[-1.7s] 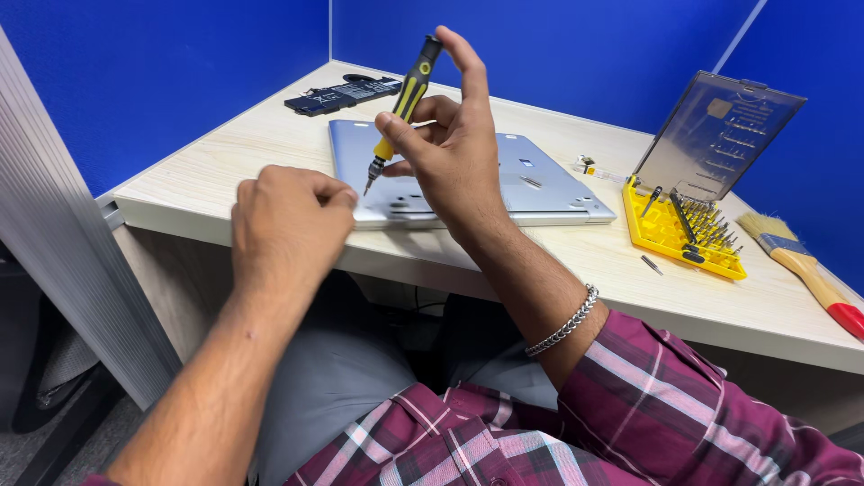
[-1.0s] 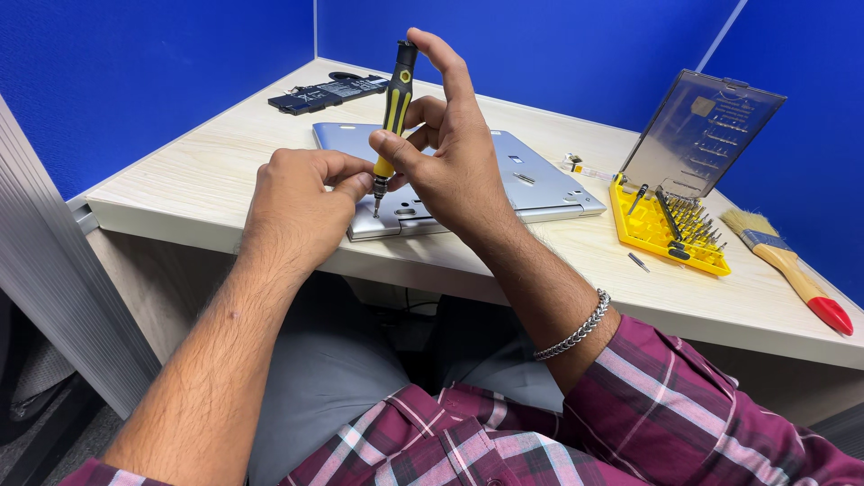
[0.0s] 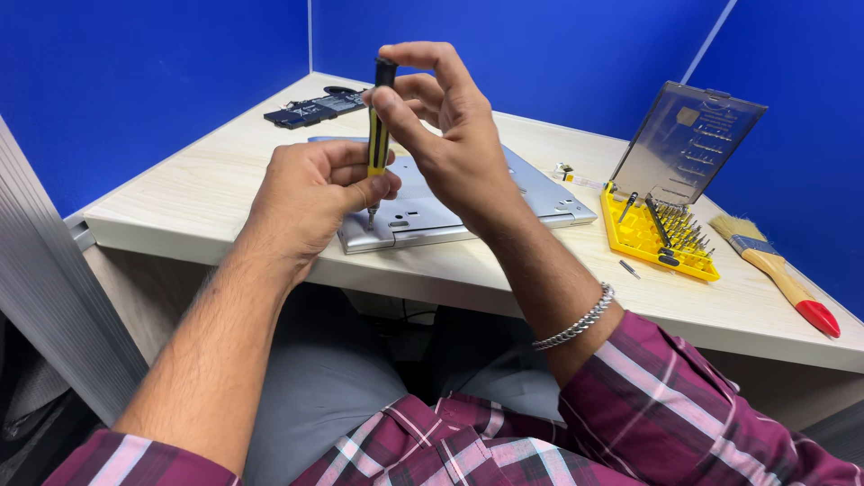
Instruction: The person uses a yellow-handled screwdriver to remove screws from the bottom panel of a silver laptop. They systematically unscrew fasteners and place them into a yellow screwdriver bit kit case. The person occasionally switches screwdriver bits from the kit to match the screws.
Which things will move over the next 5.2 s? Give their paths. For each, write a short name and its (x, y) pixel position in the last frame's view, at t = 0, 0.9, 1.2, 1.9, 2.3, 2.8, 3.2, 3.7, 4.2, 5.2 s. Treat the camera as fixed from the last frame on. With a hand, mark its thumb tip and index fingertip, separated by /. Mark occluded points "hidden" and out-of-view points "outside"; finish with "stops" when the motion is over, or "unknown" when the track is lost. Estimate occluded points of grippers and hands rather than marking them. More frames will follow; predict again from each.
yellow and black screwdriver: (378, 138) (502, 158) (596, 198) (663, 196) (658, 190) (615, 169) (551, 154) (443, 150) (377, 145) (375, 150)
left hand: (387, 181)/(392, 158) (454, 183)/(448, 179) (539, 223)/(515, 231) (501, 184)/(500, 179) (496, 182)/(488, 172) (538, 171)/(523, 184) (471, 165)/(458, 179) (362, 171)/(359, 169) (355, 201)/(358, 196) (368, 175)/(394, 171)
right hand: (378, 106)/(386, 63) (540, 143)/(535, 147) (578, 184)/(557, 202) (640, 183)/(623, 203) (628, 180)/(612, 194) (609, 151)/(585, 166) (532, 141)/(523, 150) (416, 159)/(412, 146) (357, 172)/(408, 54) (384, 78)/(388, 82)

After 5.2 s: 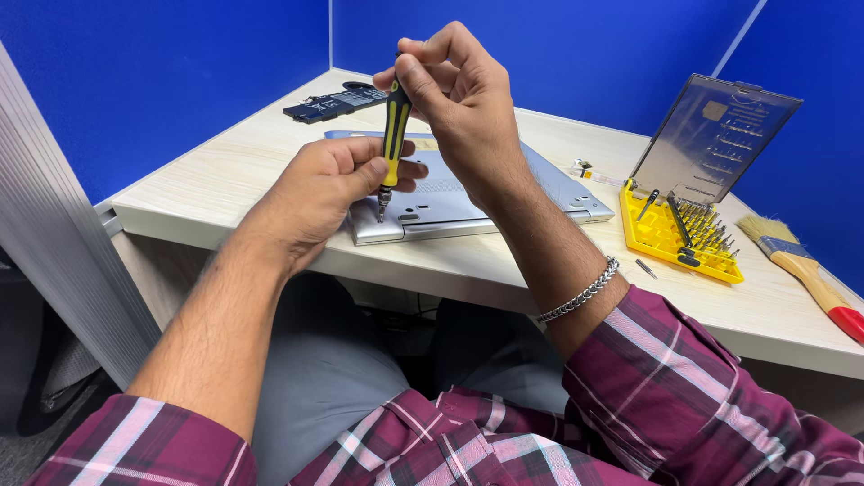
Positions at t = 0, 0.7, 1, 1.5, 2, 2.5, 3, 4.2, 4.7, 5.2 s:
yellow and black screwdriver: (394, 135) (390, 133) (388, 130) (391, 132) (393, 133) (389, 136) (392, 134) (393, 139) (389, 141) (484, 77)
left hand: (387, 160)/(413, 157) (402, 174)/(385, 161) (410, 154)/(415, 137) (421, 159)/(403, 123) (410, 162)/(386, 102) (414, 165)/(392, 100) (413, 178)/(386, 119) (411, 159)/(398, 99) (433, 185)/(392, 114) (388, 106)/(376, 100)
right hand: (404, 61)/(409, 65) (388, 60)/(402, 68) (388, 56)/(401, 69) (394, 57)/(405, 66) (394, 56)/(409, 66) (392, 62)/(403, 68) (397, 58)/(406, 61) (395, 63)/(403, 62) (383, 91)/(396, 58) (494, 49)/(530, 15)

